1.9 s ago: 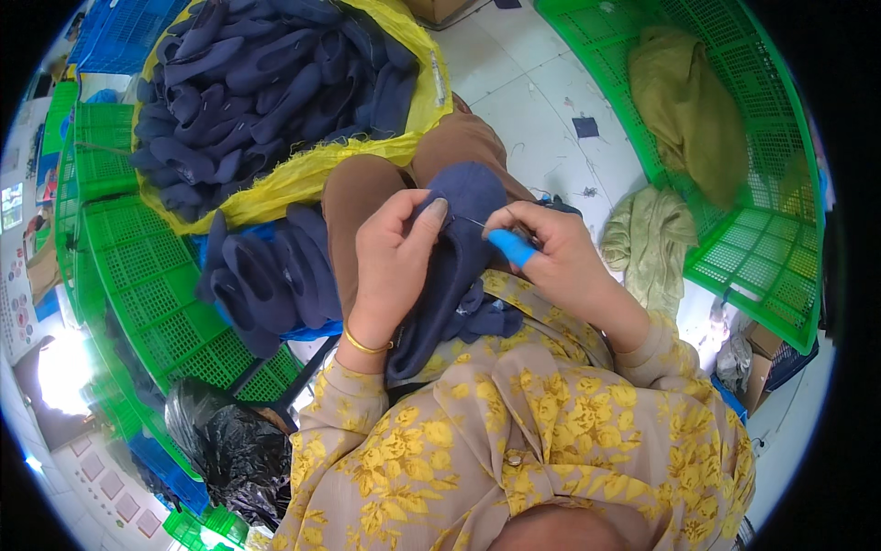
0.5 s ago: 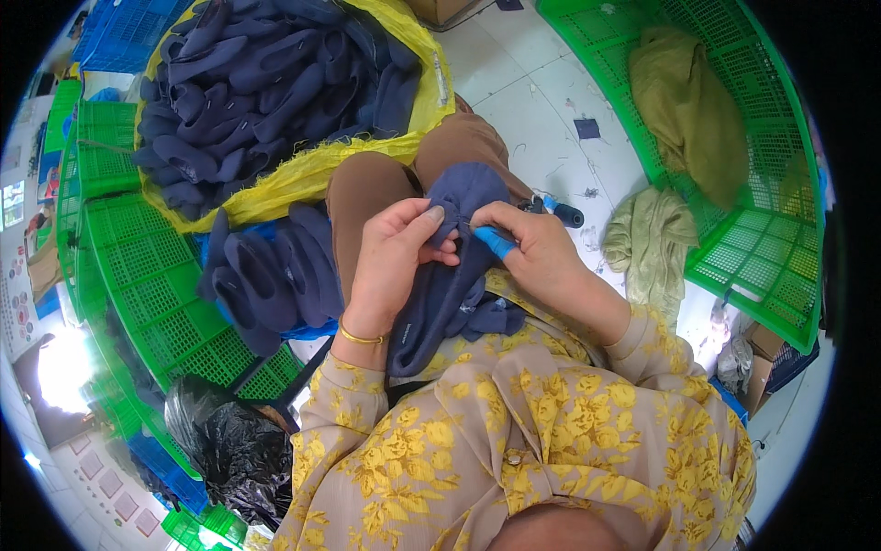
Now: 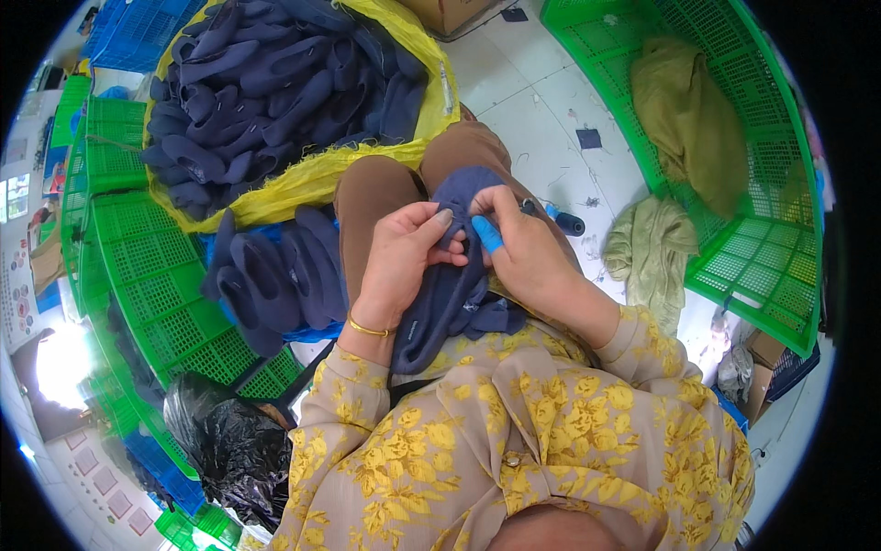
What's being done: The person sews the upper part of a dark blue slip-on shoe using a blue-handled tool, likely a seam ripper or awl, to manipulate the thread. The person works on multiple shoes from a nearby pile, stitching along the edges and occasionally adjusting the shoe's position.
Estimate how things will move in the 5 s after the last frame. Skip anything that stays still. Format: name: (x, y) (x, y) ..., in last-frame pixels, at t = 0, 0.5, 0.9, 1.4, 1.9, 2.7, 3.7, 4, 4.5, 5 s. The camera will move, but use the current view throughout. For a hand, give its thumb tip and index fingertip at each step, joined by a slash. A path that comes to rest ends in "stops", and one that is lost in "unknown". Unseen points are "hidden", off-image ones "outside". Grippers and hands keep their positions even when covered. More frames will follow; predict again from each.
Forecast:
dark blue slip-on shoe: (446, 271) (443, 279) (456, 269) (463, 264) (450, 271) (455, 267) (460, 264) (449, 272) (452, 274) (460, 265)
black thread snips: (527, 208) (522, 191) (585, 142) (607, 357) (555, 202) (593, 174) (579, 348) (514, 214) (517, 211) (602, 162)
left hand: (446, 210)/(457, 213) (455, 218)/(463, 217) (455, 211)/(458, 212) (459, 207)/(449, 210) (456, 237)/(460, 233) (426, 228)/(433, 227) (471, 238)/(466, 236) (453, 236)/(456, 235) (463, 231)/(467, 230) (462, 221)/(461, 222)
right hand: (486, 231)/(480, 210) (482, 227)/(473, 210) (545, 138)/(543, 120) (643, 466)/(598, 478) (521, 261)/(488, 245) (572, 163)/(567, 163) (595, 415)/(562, 413) (507, 237)/(477, 228) (485, 234)/(483, 224) (582, 157)/(574, 148)

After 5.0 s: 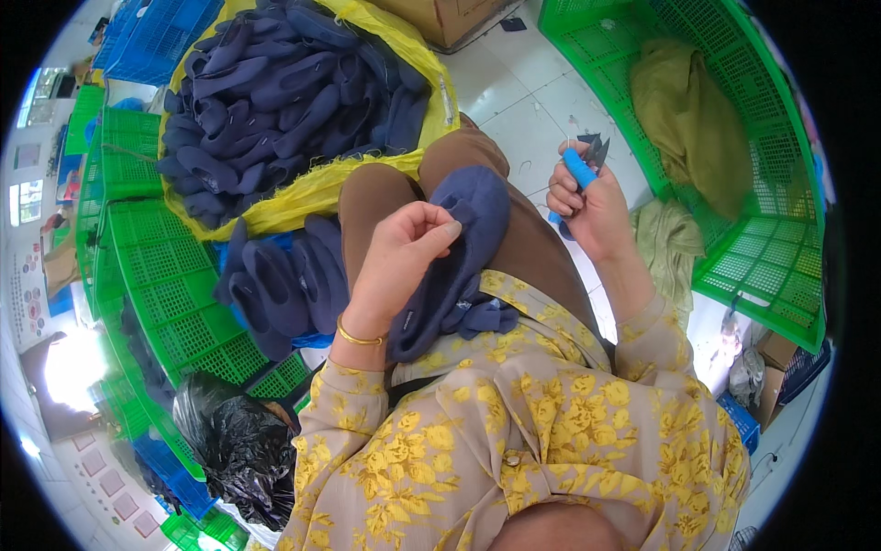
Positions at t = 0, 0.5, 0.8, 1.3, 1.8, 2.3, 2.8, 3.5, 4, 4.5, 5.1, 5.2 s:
dark blue slip-on shoe: (452, 264) (465, 259) (466, 259) (452, 267) (448, 261) (103, 311) hidden hidden hidden hidden hidden hidden
dark blue slip-on shoe: hidden hidden hidden hidden hidden (342, 287) (367, 277) (346, 273) (315, 275) (368, 226) (442, 238) (435, 222)
black thread snips: (589, 161) (606, 173) (728, 162) (504, 215) (543, 204) (580, 193) (502, 252) (496, 276) (492, 249) (567, 236) (544, 258) (541, 253)
left hand: (453, 222)/(453, 224) (466, 229)/(472, 226) (465, 226)/(470, 221) (457, 221)/(451, 222) (424, 238)/(412, 222) (155, 326)/(162, 310) (359, 271)/(349, 270) (348, 285)/(332, 279) (311, 300)/(305, 258) (408, 276)/(416, 265) (439, 299)/(436, 278) (403, 286)/(421, 277)
right hand: (569, 157)/(561, 149) (578, 168)/(568, 162) (750, 177)/(731, 171) (505, 246)/(506, 231) (527, 202)/(526, 208) (572, 183)/(562, 198) (476, 287)/(471, 257) (480, 332)/(457, 321) (465, 294)/(450, 282) (532, 238)/(526, 228) (516, 275)/(511, 267) (509, 291)/(500, 279)

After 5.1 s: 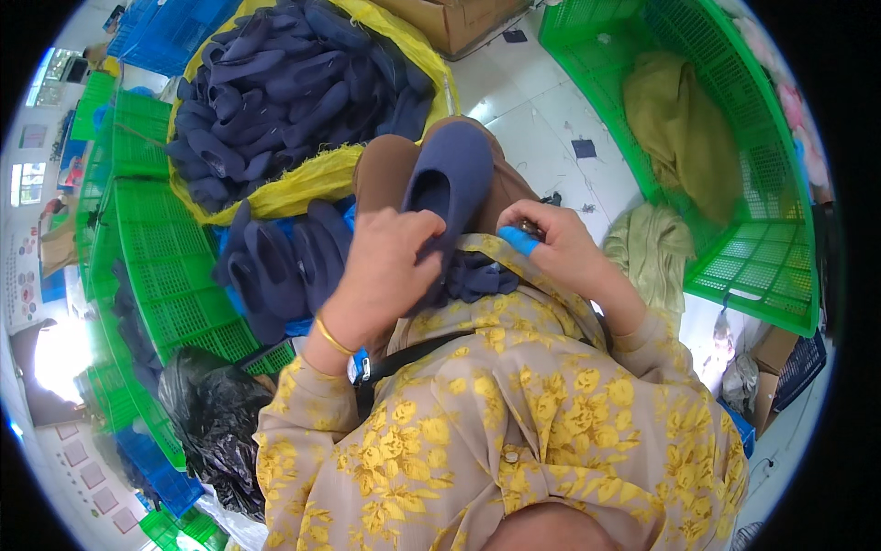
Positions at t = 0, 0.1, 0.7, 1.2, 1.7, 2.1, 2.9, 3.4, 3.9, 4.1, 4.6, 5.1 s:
dark blue slip-on shoe: (443, 200) (438, 181) (436, 201) stops
black thread snips: (537, 223) (534, 219) (491, 236) (646, 190) (599, 216) (562, 250) (558, 269) (553, 268) (558, 271) (553, 271) (549, 272) (541, 256)
dark blue fabric bow: hidden hidden (435, 273) (475, 242) (492, 263) (484, 261) (475, 287) (480, 290) (485, 291) stops
left hand: (438, 258)/(436, 237) (405, 242)/(422, 232) (392, 243)/(409, 230) (460, 245)/(461, 230) (479, 278)/(477, 254) (475, 274)/(479, 248) (464, 287)/(470, 275) (470, 292)/(476, 278) (478, 295)/(486, 274) (482, 294)/(485, 275) (483, 298)/(491, 284) (477, 294)/(483, 278)
right hand: (511, 239)/(506, 231) (505, 254)/(496, 243) (466, 272)/(458, 260) (615, 195)/(617, 175) (552, 274)/(553, 236) (528, 281)/(515, 252) (546, 296)/(510, 274) (550, 293)/(510, 281) (553, 298)/(507, 282) (545, 297)/(505, 282) (536, 302)/(502, 288) (532, 301)/(504, 284)

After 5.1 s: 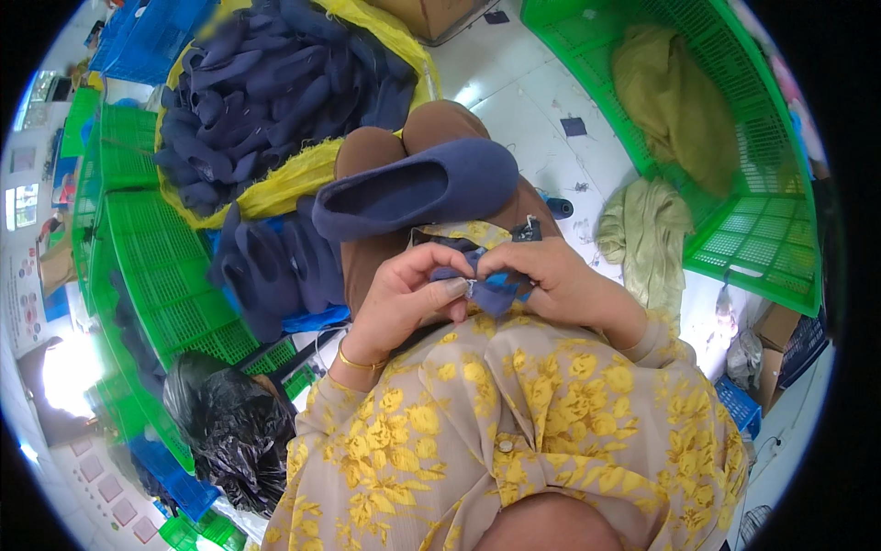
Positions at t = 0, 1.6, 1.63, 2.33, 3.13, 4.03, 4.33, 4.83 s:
black thread snips: (526, 241) (498, 249) (503, 249) (673, 214) (524, 189) (519, 185) (517, 190) (528, 198)
dark blue fabric bow: (471, 284) (438, 289) (436, 287) (465, 249) (472, 188) (464, 186) (461, 190) (460, 199)
left hand: (460, 284)/(466, 267) (443, 274)/(446, 264) (442, 279)/(446, 270) (456, 241)/(463, 237) (442, 204)/(450, 195) (463, 184)/(455, 200) (463, 185)/(454, 203) (458, 198)/(463, 197)
right hand: (519, 288)/(487, 273) (466, 296)/(444, 283) (464, 296)/(445, 285) (615, 209)/(615, 177) (486, 197)/(486, 190) (477, 205)/(484, 199) (478, 212)/(483, 196) (495, 223)/(489, 210)

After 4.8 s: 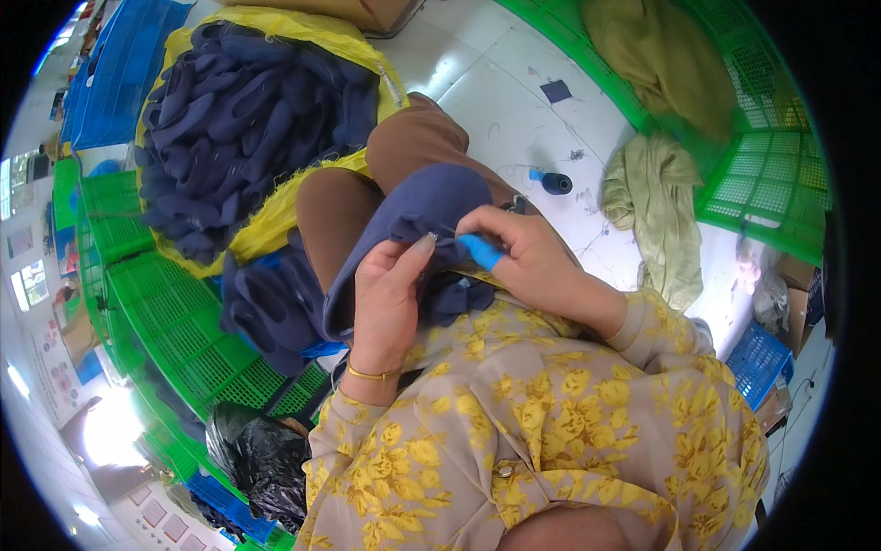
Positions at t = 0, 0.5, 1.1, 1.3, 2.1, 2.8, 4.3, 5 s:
black thread snips: (509, 214) (500, 222) (488, 226) (492, 226) (486, 232) (486, 200) (489, 231) (483, 236)
left hand: (429, 237)/(435, 233) (424, 243)/(430, 231) (423, 250)/(431, 229) (421, 249)/(430, 231) (419, 250)/(429, 229) (434, 254)/(442, 242) stops
right hand: (477, 249)/(468, 237) (479, 260)/(456, 241) (468, 256)/(448, 237) (470, 257)/(450, 235) (472, 259)/(444, 232) (455, 223)/(439, 215) (488, 253)/(453, 242) (486, 258)/(462, 244)

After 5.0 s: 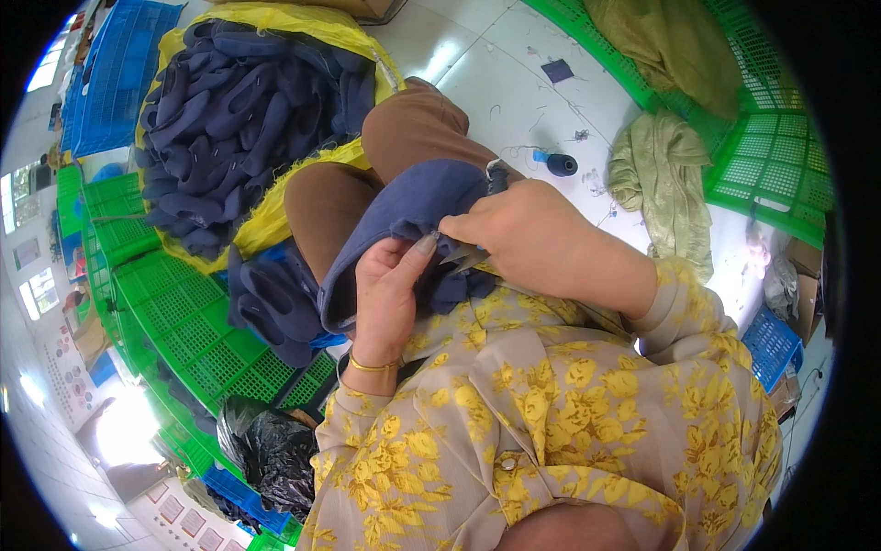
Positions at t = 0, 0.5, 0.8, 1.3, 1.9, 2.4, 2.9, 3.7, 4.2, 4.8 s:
dark blue slip-on shoe: (388, 225) (386, 230) (381, 231) (382, 222) (378, 218) (375, 220) (355, 267) (356, 257) (357, 257) (364, 255)
black thread snips: (482, 220) (473, 221) (469, 215) (482, 153) (483, 148) (468, 134) (364, 181) (400, 172) (414, 249) (422, 256)
dark blue fabric bow: (432, 236) (436, 230) (436, 223) (450, 219) (440, 215) (442, 223) (426, 258) (403, 310) (385, 318) (397, 322)
left hand: (428, 240)/(436, 225) (438, 237)/(434, 243) (443, 243)/(443, 242) (428, 224)/(441, 223) (429, 215)/(437, 215) (431, 221)/(440, 210) (423, 226)/(416, 208) (399, 316)/(383, 289) (391, 328)/(371, 317) (398, 333)/(381, 322)
right hand: (485, 243)/(460, 230) (478, 256)/(474, 247) (471, 242)/(469, 235) (488, 196)/(453, 199) (454, 204)/(448, 174) (451, 203)/(422, 199) (353, 268)/(320, 264) (369, 210)/(358, 207) (418, 299)/(397, 298) (451, 298)/(409, 306)

